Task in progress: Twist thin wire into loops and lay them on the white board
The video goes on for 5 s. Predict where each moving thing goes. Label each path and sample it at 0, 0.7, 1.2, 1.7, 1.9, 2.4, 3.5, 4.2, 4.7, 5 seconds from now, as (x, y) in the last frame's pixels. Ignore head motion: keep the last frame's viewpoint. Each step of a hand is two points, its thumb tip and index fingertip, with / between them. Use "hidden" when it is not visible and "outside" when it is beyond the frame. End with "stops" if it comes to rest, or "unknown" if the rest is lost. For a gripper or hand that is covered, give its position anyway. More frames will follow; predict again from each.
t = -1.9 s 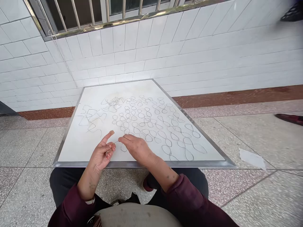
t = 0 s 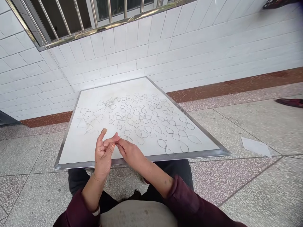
thin wire piece: (116, 143) (119, 144) (127, 142) (125, 141) (125, 140) (123, 143) (120, 148) (121, 143) (119, 145) (115, 148)
left hand: (113, 143)/(105, 129) (119, 146)/(119, 132) (122, 146)/(132, 133) (123, 146)/(138, 138) (121, 146)/(136, 138) (119, 146)/(125, 136) (115, 145)/(109, 133) (121, 144)/(116, 133) (113, 142)/(106, 134) (110, 141)/(103, 134)
right hand: (118, 144)/(115, 145) (120, 146)/(121, 152) (125, 141)/(126, 144) (126, 139)/(124, 140) (126, 138)/(127, 142) (123, 137)/(125, 141) (122, 142)/(123, 143) (123, 139)/(120, 138) (123, 141)/(120, 140) (118, 150)/(115, 148)

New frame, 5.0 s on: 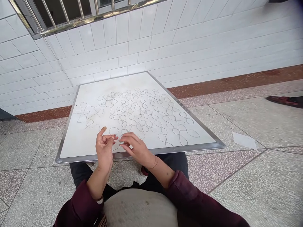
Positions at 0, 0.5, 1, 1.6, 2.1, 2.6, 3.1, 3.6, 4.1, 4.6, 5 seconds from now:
thin wire piece: (118, 141) (121, 136) (122, 135) (126, 134) (125, 134) (124, 135) (122, 143) (120, 145) (124, 139) (123, 139) (120, 142)
left hand: (113, 134)/(106, 127) (121, 137)/(112, 128) (122, 137)/(114, 128) (113, 141)/(113, 135) (116, 142)/(114, 136) (117, 142)/(120, 139) (122, 148)/(115, 131) (122, 151)/(120, 135) (123, 149)/(118, 133) (121, 148)/(117, 135) (119, 144)/(111, 132)
right hand: (121, 144)/(119, 142) (122, 137)/(121, 137) (123, 136)/(123, 139) (127, 132)/(127, 135) (128, 131)/(128, 134) (122, 137)/(123, 141) (121, 146)/(123, 150) (120, 148)/(120, 154) (126, 140)/(126, 141) (123, 141)/(123, 143) (121, 142)/(120, 147)

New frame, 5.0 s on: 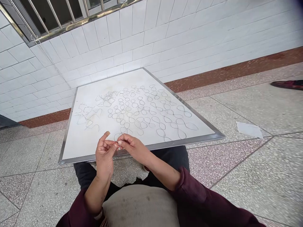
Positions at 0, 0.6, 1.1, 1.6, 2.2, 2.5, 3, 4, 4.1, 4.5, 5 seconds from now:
thin wire piece: (117, 141) (118, 143) (117, 141) (117, 144) (118, 145) (119, 145) (117, 143) (109, 143) (110, 141) (107, 143) (111, 146)
left hand: (117, 142)/(108, 132) (118, 145)/(112, 134) (116, 144)/(110, 135) (118, 146)/(111, 137) (118, 147)/(112, 138) (119, 147)/(113, 138) (118, 145)/(111, 134) (113, 148)/(108, 136) (111, 146)/(105, 135) (106, 144)/(101, 135) (109, 146)/(104, 136)
right hand: (118, 140)/(118, 145) (120, 142)/(116, 140) (119, 141)/(117, 136) (120, 139)/(117, 141) (120, 141)/(120, 142) (120, 139)/(120, 143) (119, 136)/(118, 139) (110, 138)/(109, 140) (112, 136)/(110, 135) (112, 148)/(109, 145) (115, 147)/(110, 142)

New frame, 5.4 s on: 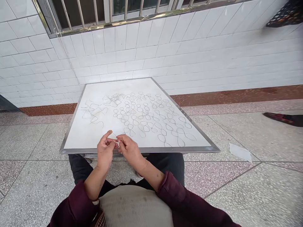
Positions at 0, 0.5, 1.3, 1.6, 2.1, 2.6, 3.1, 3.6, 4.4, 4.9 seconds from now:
left hand: (116, 140)/(111, 131) (115, 140)/(112, 131) (113, 138)/(108, 130) (111, 136)/(108, 130) (112, 137)/(105, 129) (113, 139)/(107, 131) (112, 139)/(107, 133) (114, 139)/(111, 134) (115, 140)/(111, 134) (113, 140)/(108, 132)

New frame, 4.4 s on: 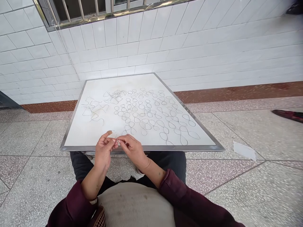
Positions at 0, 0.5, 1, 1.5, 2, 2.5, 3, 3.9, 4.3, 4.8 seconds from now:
thin wire piece: (116, 139) (114, 139) (114, 139) (115, 140) (118, 144) (119, 147) (116, 131) (122, 117) (119, 118) (119, 118)
left hand: (115, 138)/(111, 132) (113, 138)/(108, 130) (113, 139)/(108, 130) (114, 139)/(109, 131) (121, 143)/(112, 130) (123, 148)/(116, 133) (115, 131)/(111, 125) (116, 119)/(114, 114) (112, 119)/(112, 114) (99, 125)/(97, 118)
right hand: (121, 141)/(117, 139) (119, 142)/(116, 142) (119, 141)/(117, 142) (117, 140)/(118, 144) (120, 138)/(118, 138) (120, 143)/(117, 145) (133, 144)/(129, 145) (137, 160)/(135, 164) stops

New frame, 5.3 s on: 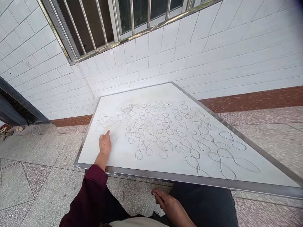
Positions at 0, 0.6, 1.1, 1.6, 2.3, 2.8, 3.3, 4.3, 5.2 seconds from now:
thin wire piece: (109, 128) (108, 129) (110, 131) (108, 132) (125, 161) (133, 168) (132, 165) (136, 174) (129, 162)
left hand: (108, 138)/(110, 131) (104, 137)/(106, 131) (104, 136)/(104, 129) (104, 131)/(107, 126) (126, 155)/(121, 142) (133, 168)/(128, 149) (127, 167)/(130, 154) (131, 175)/(127, 150) (127, 165)/(118, 146)
right hand: (155, 193)/(153, 196) (154, 193)/(152, 197) (155, 194)/(153, 198) (154, 194)/(152, 198) (128, 161)/(126, 152) (131, 158)/(129, 161) (138, 165)/(131, 164) (142, 168)/(136, 167) (132, 171)/(130, 157)

